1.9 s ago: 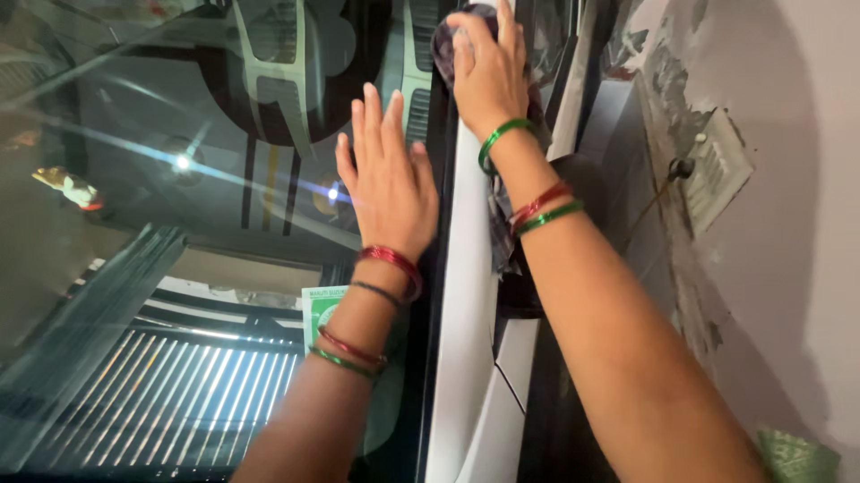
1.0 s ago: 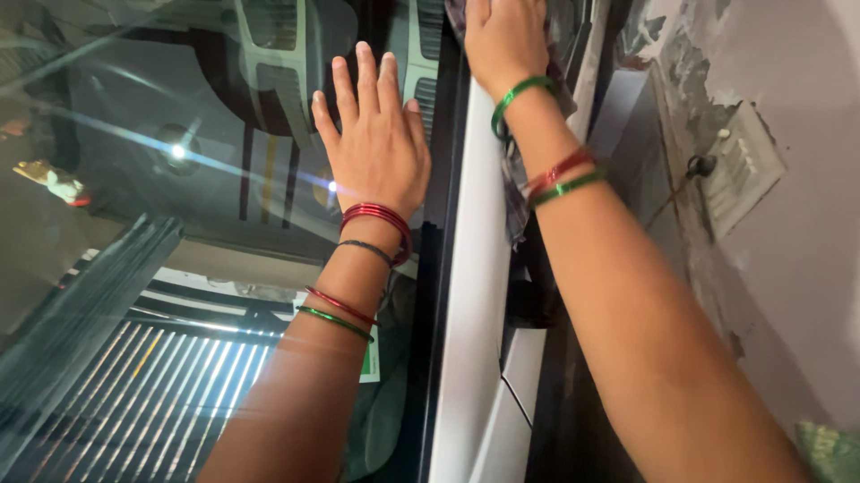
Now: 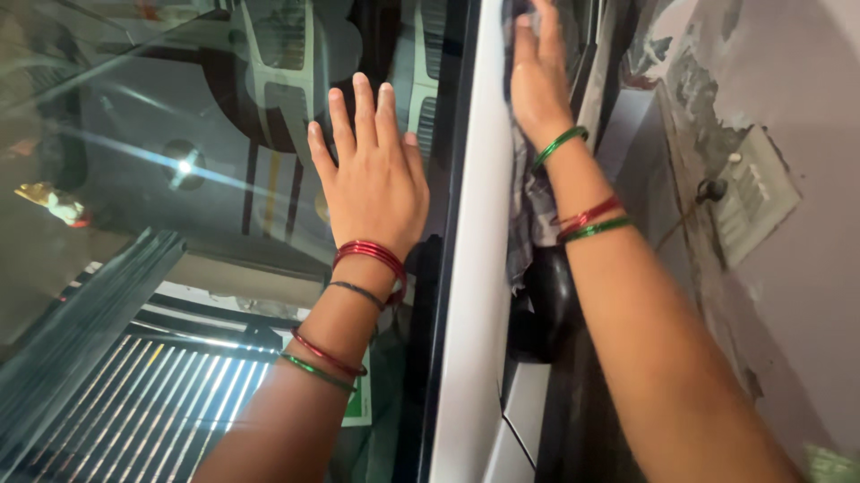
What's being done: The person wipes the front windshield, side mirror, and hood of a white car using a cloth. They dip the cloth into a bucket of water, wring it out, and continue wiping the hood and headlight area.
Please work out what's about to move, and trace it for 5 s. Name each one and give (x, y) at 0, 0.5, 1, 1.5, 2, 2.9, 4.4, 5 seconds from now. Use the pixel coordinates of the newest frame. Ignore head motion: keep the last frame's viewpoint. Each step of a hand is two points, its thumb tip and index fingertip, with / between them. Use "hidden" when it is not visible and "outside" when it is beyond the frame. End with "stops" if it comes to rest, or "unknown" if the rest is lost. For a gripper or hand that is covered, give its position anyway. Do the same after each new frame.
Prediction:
dark checkered cloth: (529, 168) (545, 110) (546, 151) (533, 186) (533, 208) (538, 252) (538, 362) (524, 476)
left hand: (406, 136)/(381, 87) (406, 138)/(379, 87) (407, 138)/(382, 87) (408, 140)/(383, 89) (408, 140)/(383, 90) (421, 140)/(388, 88) (278, 391)/(238, 338) (277, 391)/(237, 339)
right hand: (526, 29)/outside outside (549, 56)/(554, 23) (532, 132)/(540, 90) (525, 172)/(533, 127) (517, 278)/(523, 238) (518, 433)/(521, 396) outside/(504, 464)

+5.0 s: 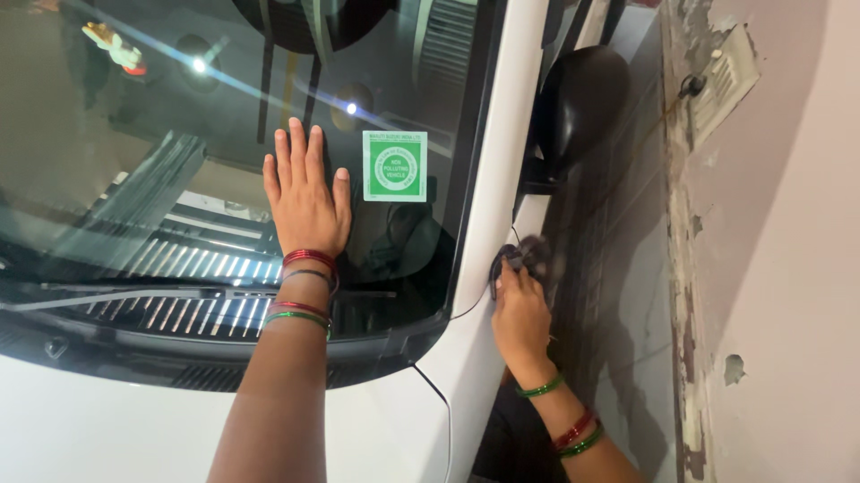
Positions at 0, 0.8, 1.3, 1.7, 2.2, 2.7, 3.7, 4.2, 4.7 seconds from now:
dark checkered cloth: (519, 266) (520, 282) (525, 275) (510, 293) (518, 295) (522, 277) (514, 302) (523, 278) (512, 295)
right hand: (500, 284)/(504, 260) (514, 250)/(517, 230) (518, 237)/(524, 220) (504, 273)/(508, 257) (513, 254)/(515, 239) (519, 235)/(524, 220) (507, 264)/(510, 249) (519, 229)/(525, 216) (506, 264)/(512, 253)

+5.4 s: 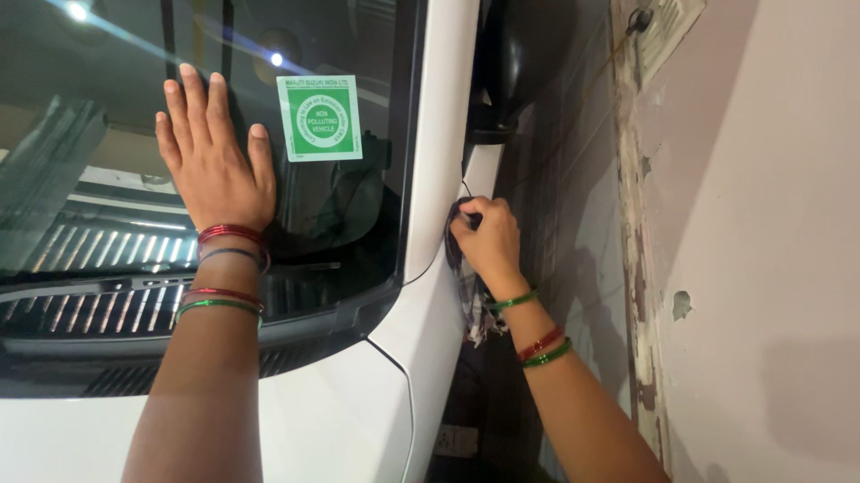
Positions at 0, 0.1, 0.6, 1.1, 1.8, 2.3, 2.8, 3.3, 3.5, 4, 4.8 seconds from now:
dark checkered cloth: (469, 266) (472, 261) (475, 241) (457, 269) (429, 303) (443, 322) (404, 332) (392, 337) (406, 315) (412, 308) (413, 299)
left hand: (256, 128)/(214, 75) (256, 128)/(213, 75) (256, 127)/(212, 76) (255, 128)/(213, 75) (221, 243)/(190, 197) (167, 326)/(105, 279) (153, 333)/(112, 282) (142, 340)/(112, 283) (143, 339)/(114, 284) (143, 337)/(112, 282) (93, 387)/(41, 344)
right hand: (456, 219)/(464, 211) (460, 209)/(467, 202) (467, 187)/(474, 179) (447, 241)/(454, 230) (400, 291)/(406, 283) (366, 293)/(377, 291) (303, 309)/(316, 305) (282, 331)/(289, 321) (323, 316)/(328, 306) (355, 299)/(358, 291) (357, 294)/(365, 286)

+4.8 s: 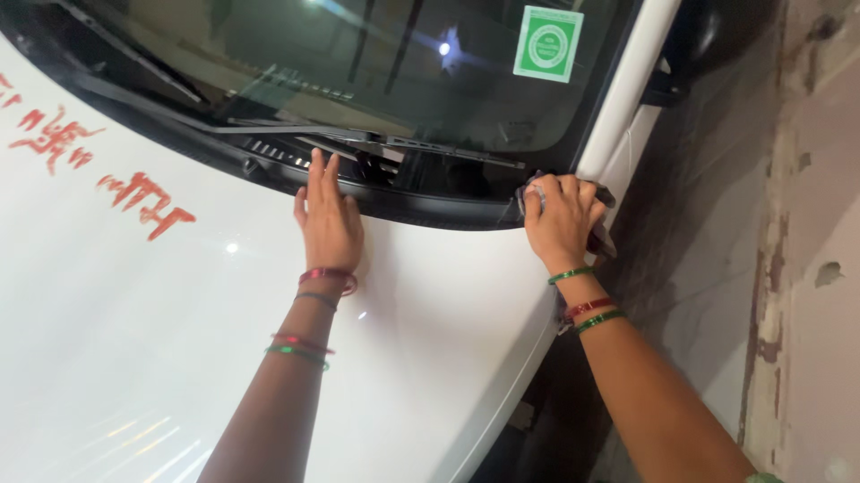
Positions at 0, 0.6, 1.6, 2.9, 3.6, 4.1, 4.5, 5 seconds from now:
dark checkered cloth: (575, 208) (564, 219) (404, 301) (410, 244) (290, 278) (114, 255) (76, 253) (95, 229)
left hand: (346, 204)/(333, 160) (281, 262)/(259, 223) (161, 308)/(130, 269) (87, 317)/(82, 273) outside outside outside outside
right hand: (528, 194)/(534, 192) (509, 203)/(511, 198) (300, 255)/(313, 237) (365, 206)/(376, 200) (246, 214)/(269, 201) (79, 194)/(95, 179) (68, 192)/(81, 181) (110, 201)/(119, 192)

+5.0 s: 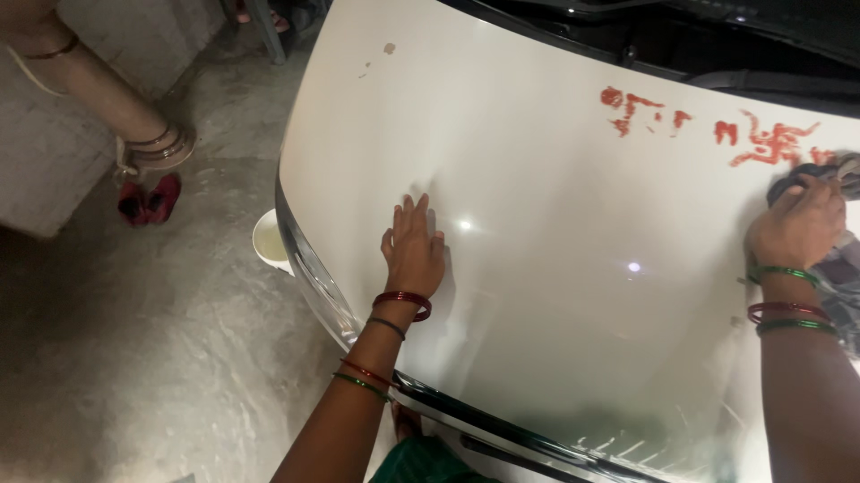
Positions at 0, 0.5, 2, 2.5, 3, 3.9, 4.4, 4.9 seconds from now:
dark checkered cloth: (830, 228) (616, 179) (213, 174) (223, 177) (260, 213) (293, 238) (299, 253) (283, 234)
left hand: (436, 238)/(421, 198) (322, 210)/(308, 175) (190, 186)/(182, 168) (213, 208)/(212, 196) (230, 232)/(232, 220) (265, 243)/(267, 237) (279, 250)/(283, 242) (278, 244)/(281, 241)
right hand: (791, 200)/(793, 188) (569, 131)/(570, 127) (206, 149)/(210, 147) (233, 170)/(236, 163) (275, 239)/(280, 235) (285, 269)/(287, 260) (284, 271)/(292, 273) (272, 231)/(270, 224)

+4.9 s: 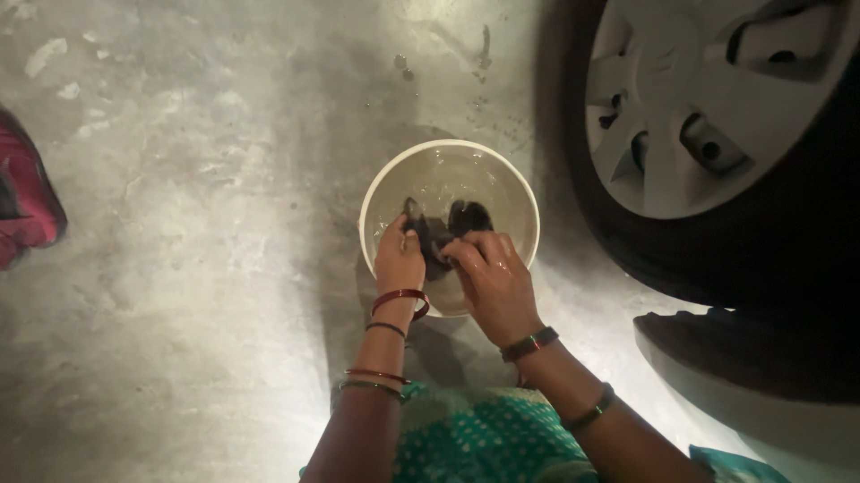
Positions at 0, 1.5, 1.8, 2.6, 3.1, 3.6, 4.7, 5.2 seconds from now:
dark checkered cloth: (446, 231) (470, 264) (464, 270) (454, 275) (461, 259) (458, 275) (452, 310) (459, 276)
left hand: (410, 232)/(402, 215) (442, 268)/(458, 245) (430, 244)/(463, 247) (447, 248)/(452, 227) (426, 229)/(438, 224) (412, 219)/(432, 240) (425, 298)/(479, 272) (495, 325)/(485, 294)
right hand: (459, 264)/(449, 249) (500, 242)/(514, 209) (494, 231)/(480, 217) (447, 266)/(461, 259) (447, 250)/(478, 223) (455, 265)/(457, 257) (429, 260)/(442, 286) (432, 219)/(447, 258)

